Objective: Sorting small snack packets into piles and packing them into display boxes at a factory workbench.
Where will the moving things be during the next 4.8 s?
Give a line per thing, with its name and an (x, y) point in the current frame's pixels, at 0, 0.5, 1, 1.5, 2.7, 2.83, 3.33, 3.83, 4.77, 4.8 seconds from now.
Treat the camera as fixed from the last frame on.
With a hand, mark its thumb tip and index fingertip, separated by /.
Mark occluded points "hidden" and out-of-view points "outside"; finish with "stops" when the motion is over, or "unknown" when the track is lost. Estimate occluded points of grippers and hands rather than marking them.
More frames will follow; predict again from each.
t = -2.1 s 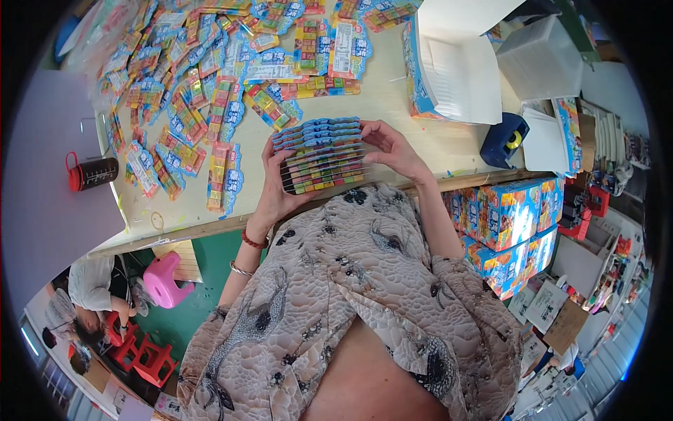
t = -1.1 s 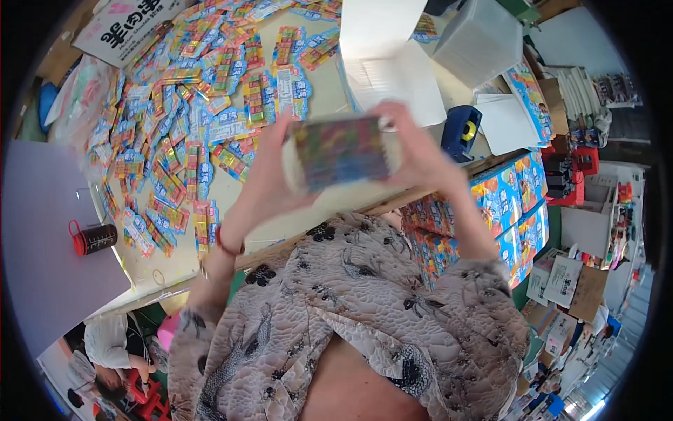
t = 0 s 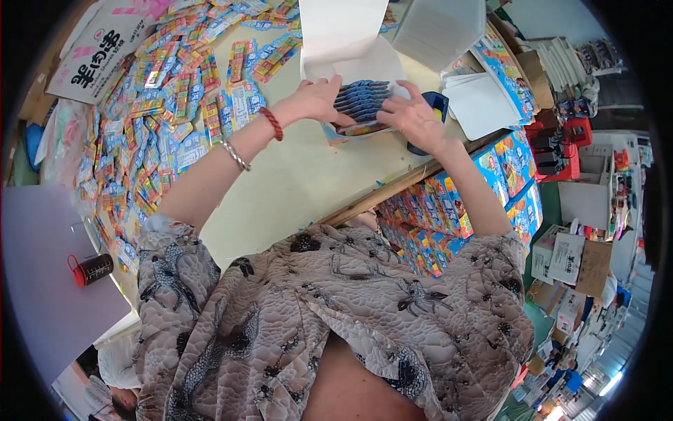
blue snack display box with white interior: (352, 89) (370, 90) (344, 53) (331, 41) stops
stack of colorful snack packets: (363, 103) (379, 111) (345, 73) (340, 61) (326, 57) stops
heap of loose snack packets: (158, 111) (158, 111) (158, 111) (158, 111) (192, 108) (193, 115) (182, 150) (179, 161) (173, 146) (173, 146)
left hand: (355, 129)/(334, 90) (372, 139)/(353, 89) (320, 90)/(319, 53) (332, 102)/(335, 43) (142, 86)/(132, 80) (143, 97)/(137, 87) (159, 179)/(142, 167) (208, 242)/(175, 240) (196, 229)/(182, 233) (193, 228)/(179, 232)
right hand: (393, 124)/(386, 121) (402, 82)/(409, 66) (381, 44)/(387, 35) (347, 17)/(354, 2) (173, 36)/(174, 22) (176, 51)/(173, 35) (209, 114)/(199, 90) (241, 224)/(218, 210) (195, 170)/(204, 127) (196, 165)/(206, 123)

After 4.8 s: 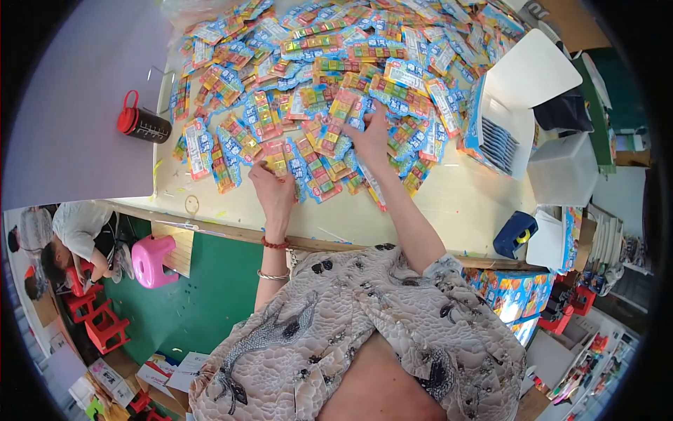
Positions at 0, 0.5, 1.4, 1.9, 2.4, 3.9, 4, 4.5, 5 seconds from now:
stack of colorful snack packets: hidden hidden (331, 210) (345, 184) (347, 180) (315, 186) (309, 188) (316, 183) (338, 187)
colorful snack packet: hidden hidden hidden hidden (394, 188) (373, 170) (378, 164) (354, 171) hidden
left hand: (289, 173)/(272, 165) (285, 185)/(272, 171) (321, 221)/(308, 196) (344, 197)/(330, 194) (309, 174)/(275, 167) (320, 207)/(313, 190) (315, 201)/(313, 191) (324, 198)/(322, 185) (333, 214)/(325, 185)
right hand: (343, 126)/(377, 102) (318, 160)/(344, 130) (315, 157)/(332, 140) (360, 166)/(358, 159) (340, 186)/(358, 159) (389, 197)/(393, 172) (389, 196)/(395, 180) (366, 189)/(361, 188) (416, 161)/(405, 135)

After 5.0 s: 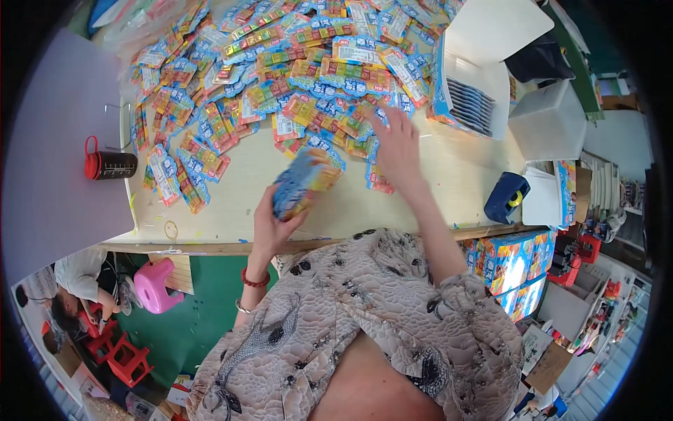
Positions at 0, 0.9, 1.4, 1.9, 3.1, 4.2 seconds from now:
stack of colorful snack packets: (305, 183) (328, 197) (325, 190) (319, 210) (321, 199) (308, 201)
colorful snack packet: (355, 76) (355, 76) (321, 57) (322, 162) hidden hidden
colorful snack packet: hidden (271, 96) (271, 96) (271, 96) (271, 96) (287, 89)
left hand: (305, 212)/(291, 183) (316, 219)/(307, 184) (313, 218)/(302, 188) (303, 229)/(302, 193) (304, 219)/(301, 187) (299, 223)/(289, 186)
right hand: (383, 138)/(365, 114) (342, 135)/(333, 124) (357, 90)/(359, 75) (350, 151)/(338, 153) (338, 105)/(361, 101) (350, 79)/(327, 68)

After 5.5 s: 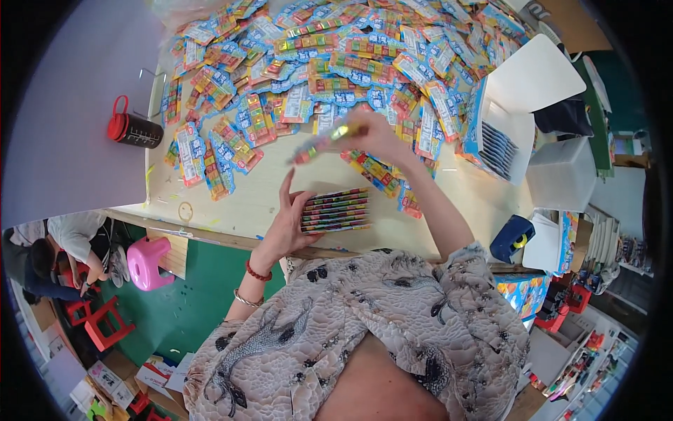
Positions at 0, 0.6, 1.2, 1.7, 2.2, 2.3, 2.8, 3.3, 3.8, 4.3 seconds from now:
colorful snack packet: (326, 142) (344, 190) hidden hidden hidden hidden hidden hidden hidden hidden
left hand: (321, 231)/(315, 192) (321, 237)/(311, 178) (320, 232)/(299, 166) (329, 238)/(290, 166) (323, 233)/(294, 167) stops
right hand: (336, 148)/(334, 134) (365, 150)/(373, 109) (343, 185)/(336, 174) (349, 234)/(366, 171) (348, 235)/(375, 176) (357, 228)/(381, 175) (368, 218)/(381, 172) (378, 207)/(376, 176) (376, 196)/(376, 178) (376, 196)/(376, 177)

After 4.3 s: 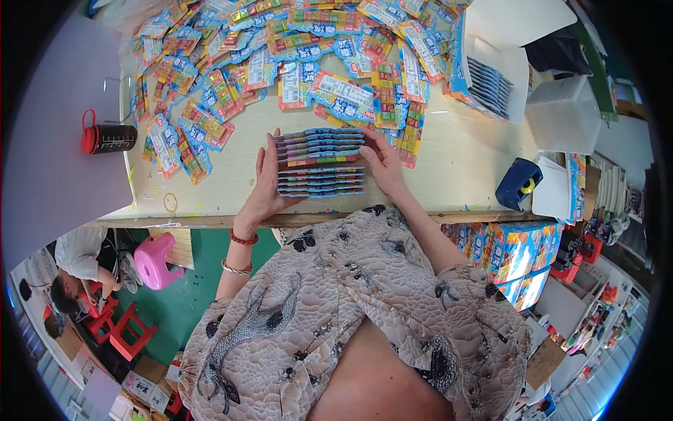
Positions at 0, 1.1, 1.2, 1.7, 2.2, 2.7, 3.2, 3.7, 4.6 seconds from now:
blue snack display box with white interior: (489, 77) (489, 77) (489, 77) (489, 77) (489, 77) (489, 77) (484, 86) (309, 137) (320, 142)
stack of colorful snack packets: (489, 85) (489, 85) (489, 85) (489, 85) (489, 85) (489, 85) (475, 107) (308, 169) (320, 173)
stack of colorful snack packets: (321, 162) (317, 162) (315, 163) (387, 132) (490, 48) (486, 56) (491, 61) (308, 108) (317, 118)
left hand: (309, 198)/(270, 134) (306, 199)/(281, 140) (304, 199)/(278, 142) (353, 148)/(358, 78) (468, 50)/(488, 19) (450, 52)/(478, 28) (443, 62)/(435, 62) (250, 140)/(243, 119) (277, 186)/(272, 147)
right hand: (362, 149)/(360, 130) (350, 188)/(348, 123) (344, 194)/(335, 128) (411, 159)/(425, 103) (491, 74)/(512, 44) (485, 61)/(496, 44) (518, 100)/(527, 89) (358, 124)/(373, 94) (282, 93)/(279, 92)

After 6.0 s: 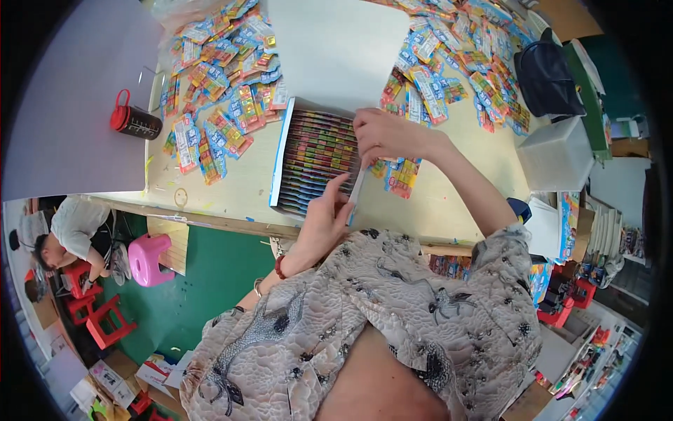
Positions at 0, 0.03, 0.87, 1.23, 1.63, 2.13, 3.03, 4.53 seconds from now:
blue snack display box with white interior: (319, 161) (319, 163) (319, 153) (318, 137) (323, 133) (336, 139) stops
stack of colorful snack packets: (312, 185) (312, 187) (317, 180) (322, 164) (326, 161) hidden hidden hidden
stack of colorful snack packets: (322, 137) (321, 138) (318, 131) (312, 112) (318, 109) hidden hidden hidden
left hand: (355, 207)/(348, 176) (352, 207)/(346, 176) (330, 196)/(336, 167) (271, 91)/(274, 93) (277, 90)/(277, 83) (283, 113)/(302, 95) (312, 199)/(296, 152) (321, 194)/(331, 185)
right hand: (367, 163)/(367, 157) (363, 164)/(365, 158) (355, 111)/(360, 107) (335, 85)/(348, 69) (348, 124)/(369, 88) (358, 93)/(350, 82) (376, 180)/(379, 123) (516, 241)/(515, 243)

